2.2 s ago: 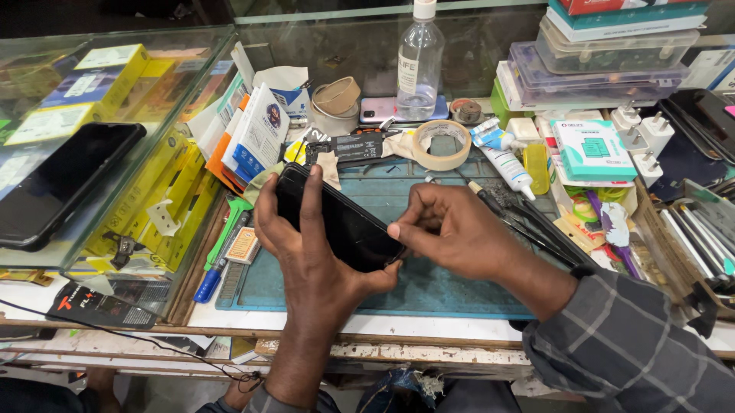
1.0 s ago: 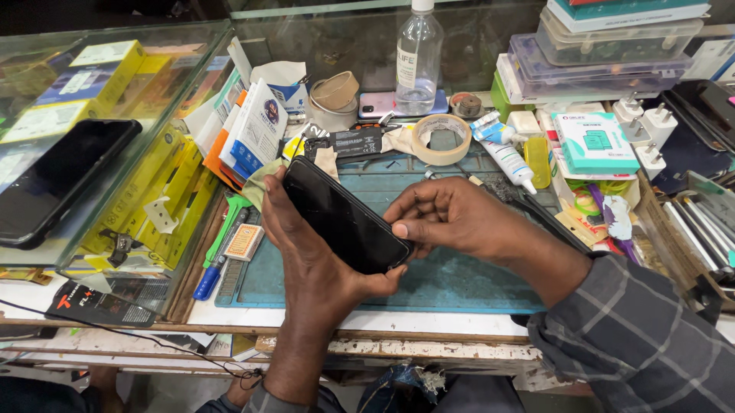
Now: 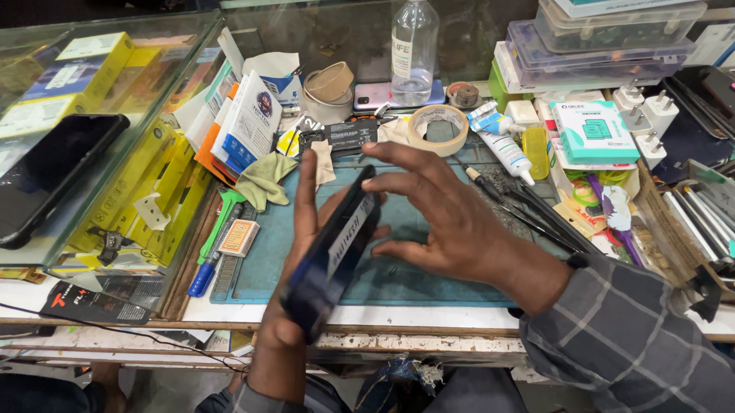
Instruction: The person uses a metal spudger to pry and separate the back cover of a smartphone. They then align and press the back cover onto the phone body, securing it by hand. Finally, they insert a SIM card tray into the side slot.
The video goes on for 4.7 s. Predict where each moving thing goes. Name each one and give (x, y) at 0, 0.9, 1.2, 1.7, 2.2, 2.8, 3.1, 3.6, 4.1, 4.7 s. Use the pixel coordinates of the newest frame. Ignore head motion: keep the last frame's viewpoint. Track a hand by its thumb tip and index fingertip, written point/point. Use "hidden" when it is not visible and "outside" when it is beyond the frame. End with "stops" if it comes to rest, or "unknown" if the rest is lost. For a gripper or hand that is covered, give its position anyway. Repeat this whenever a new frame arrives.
dark blue Vivo smartphone: (333, 252) (339, 216) (345, 224) (338, 228) (338, 227) (338, 221) (359, 187) (395, 173) (384, 176) (382, 192)
left hand: (289, 315)/(305, 146) (350, 234)/(297, 167) (342, 242)/(307, 175) (346, 250)/(298, 170) (347, 249)/(296, 171) (361, 238)/(291, 164) (352, 175)/(320, 135) (381, 132)/(385, 113) (380, 161)/(378, 134) (375, 207)/(372, 167)
right hand: (377, 256)/(369, 185) (378, 254)/(354, 205) (375, 273)/(347, 206) (371, 284)/(339, 206) (373, 287)/(339, 208) (378, 272)/(351, 217) (399, 215)/(384, 187) (395, 204)/(404, 143) (390, 219)/(401, 148) (394, 229)/(388, 192)

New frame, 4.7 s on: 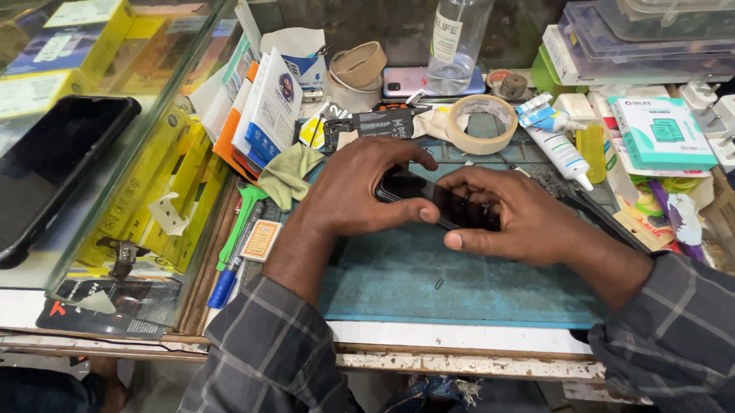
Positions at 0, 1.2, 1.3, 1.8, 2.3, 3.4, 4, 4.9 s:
dark blue Vivo smartphone: (436, 200) (435, 203) (435, 203) (435, 206) (436, 208) (437, 210) (433, 193) (447, 186)
left hand: (436, 221)/(424, 169) (422, 179)/(412, 175) (422, 183)/(416, 176) (421, 182)/(413, 178) (404, 171)/(410, 174) (418, 186)/(421, 175) (417, 159)/(424, 129) (426, 239)/(442, 108)
right hand: (450, 243)/(439, 197) (446, 251)/(435, 186) (444, 251)/(435, 187) (446, 254)/(436, 193) (453, 260)/(434, 184) (446, 277)/(440, 183) (444, 257)/(453, 159) (461, 235)/(459, 146)

